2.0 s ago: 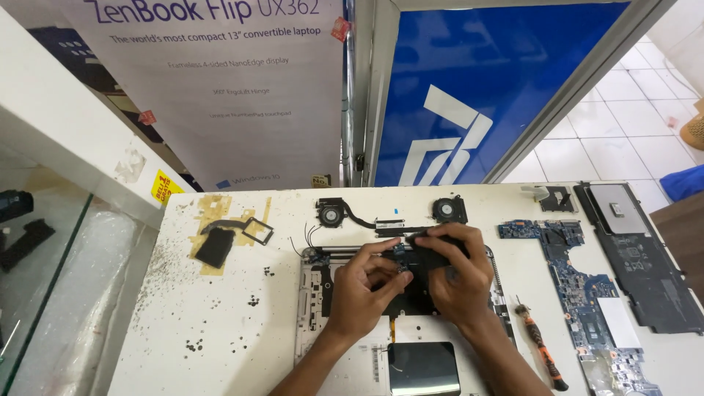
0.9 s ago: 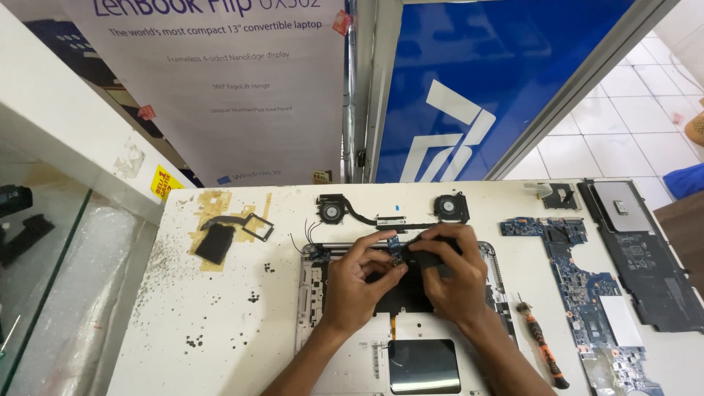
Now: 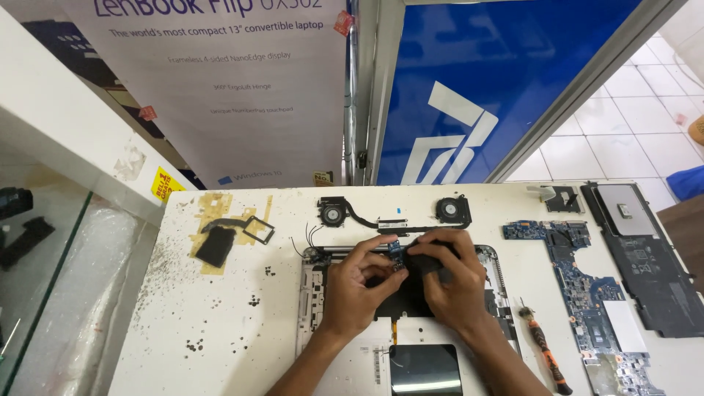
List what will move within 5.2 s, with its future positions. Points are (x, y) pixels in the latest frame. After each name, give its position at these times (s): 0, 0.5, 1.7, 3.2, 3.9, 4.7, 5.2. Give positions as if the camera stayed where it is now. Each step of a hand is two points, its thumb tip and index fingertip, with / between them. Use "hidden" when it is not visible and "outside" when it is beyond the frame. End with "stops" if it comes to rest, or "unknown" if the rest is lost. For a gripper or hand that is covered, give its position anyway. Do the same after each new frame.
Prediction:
small blue circuit board: (396, 253) hidden (406, 264) hidden (398, 271) stops
left hand: (407, 275)/(395, 237) (415, 282)/(405, 245) (421, 288)/(403, 268) (417, 286)/(395, 277) (409, 284)/(398, 274) (409, 280)/(396, 268) (412, 284)/(400, 268)
right hand: (435, 266)/(415, 250) (427, 257)/(409, 253) (442, 263)/(423, 255) (436, 259)/(417, 257) (430, 271)/(407, 266) (443, 265)/(421, 260) (433, 267)/(412, 255)

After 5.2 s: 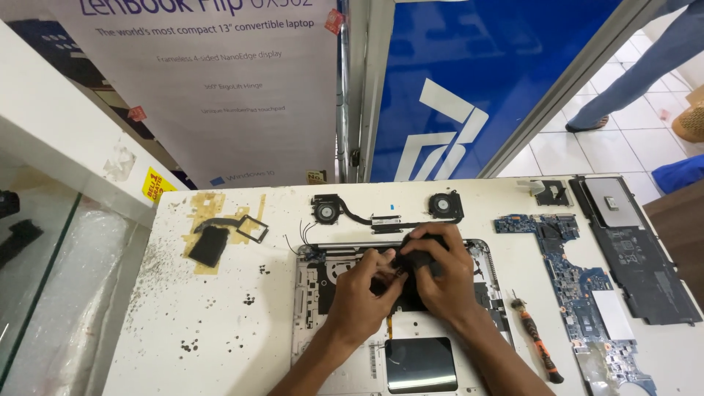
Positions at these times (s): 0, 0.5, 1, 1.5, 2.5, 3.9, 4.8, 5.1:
left hand: (407, 278)/(394, 263) (410, 278)/(388, 266) (408, 282)/(390, 264) (408, 280)/(389, 259) (410, 278)/(391, 254) (405, 273)/(387, 247) stops
right hand: (427, 261)/(406, 249) (429, 256)/(410, 250) (404, 269)/(397, 255) (400, 265)/(399, 257) (411, 250)/(413, 241) (411, 251)/(412, 244) (407, 269)/(406, 261) (409, 268)/(407, 260)

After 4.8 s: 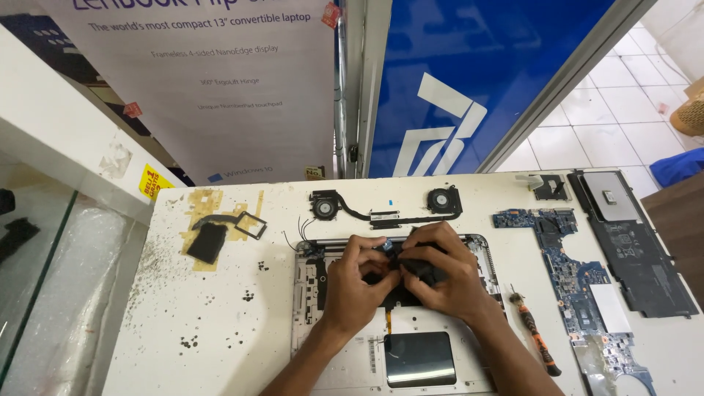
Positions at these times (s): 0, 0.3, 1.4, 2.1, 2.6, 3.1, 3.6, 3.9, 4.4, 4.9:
right hand: (404, 265)/(402, 257) (406, 264)/(404, 256) (415, 255)/(416, 250) (415, 255)/(414, 246) (414, 263)/(411, 255) (410, 259)/(411, 252) (410, 267)/(407, 258) (411, 263)/(410, 255) (404, 272)/(400, 262) (409, 262)/(406, 248)

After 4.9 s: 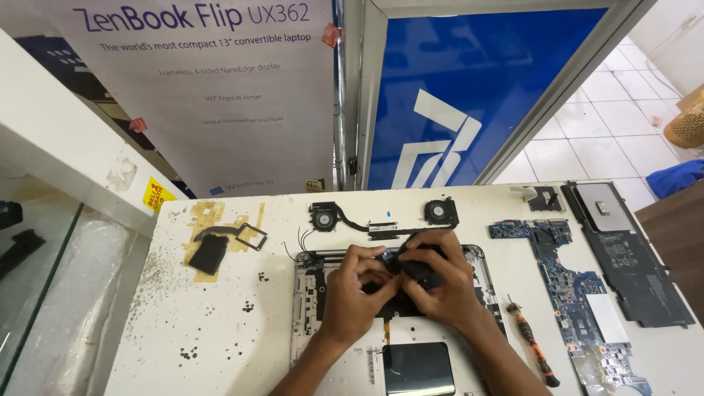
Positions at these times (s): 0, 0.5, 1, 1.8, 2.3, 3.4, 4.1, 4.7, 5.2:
black foam sponge: (421, 266) (425, 262) (411, 272) (408, 271) (416, 261) (411, 263) (409, 265) (413, 254) (405, 252)
right hand: (406, 270)/(403, 257) (425, 263)/(418, 250) (403, 274)/(402, 261) (399, 270)/(392, 258) (413, 258)/(407, 247) (406, 262)/(401, 250) (400, 266)/(394, 253) (418, 254)/(410, 242) (413, 258)/(403, 244)

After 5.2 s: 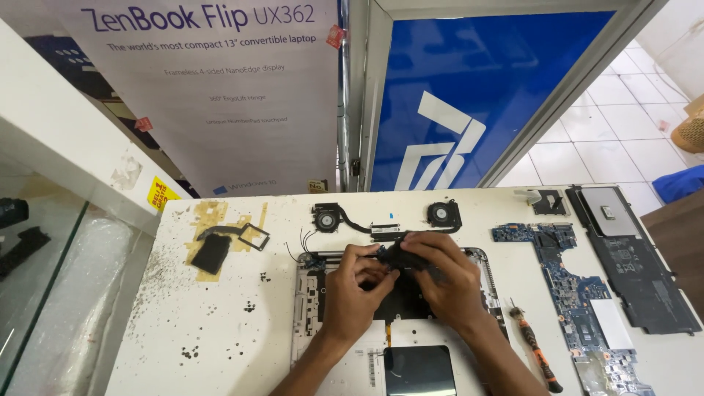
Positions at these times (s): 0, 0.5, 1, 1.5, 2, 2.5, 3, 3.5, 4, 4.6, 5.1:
small blue circuit board: (384, 254) (387, 254) (392, 262) (391, 261) (392, 263) (391, 263) (393, 265) (395, 265) (395, 264) (403, 267) (395, 264)
black foam sponge: (407, 254) (406, 257) (416, 250) (415, 254) (413, 257) (416, 261) (414, 258) (415, 247) (420, 245) stops
left hand: (398, 274)/(378, 249) (402, 280)/(384, 253) (405, 280)/(387, 255) (403, 280)/(387, 251) (401, 279)/(388, 253) (398, 277)/(390, 249) (399, 281)/(391, 254) (403, 281)/(391, 248) (403, 282)/(395, 247) (406, 288)/(402, 249) (391, 276)/(399, 247)
right hand: (415, 260)/(405, 246) (418, 264)/(400, 259) (417, 256)/(409, 243) (416, 258)/(412, 251) (409, 259)/(403, 249) (406, 262)/(398, 248) (402, 265)/(399, 251) (429, 254)/(403, 247) (429, 256)/(403, 250) (418, 259)/(411, 255) (405, 263)/(406, 256)

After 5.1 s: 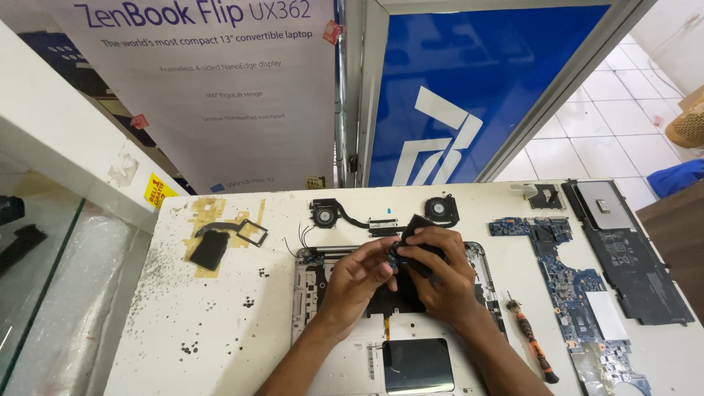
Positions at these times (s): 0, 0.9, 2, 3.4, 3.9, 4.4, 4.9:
right hand: (403, 257)/(403, 249) (407, 254)/(406, 245) (411, 255)/(408, 246) (413, 251)/(408, 245) (411, 257)/(405, 249) (421, 248)/(415, 243) (412, 256)/(408, 252)

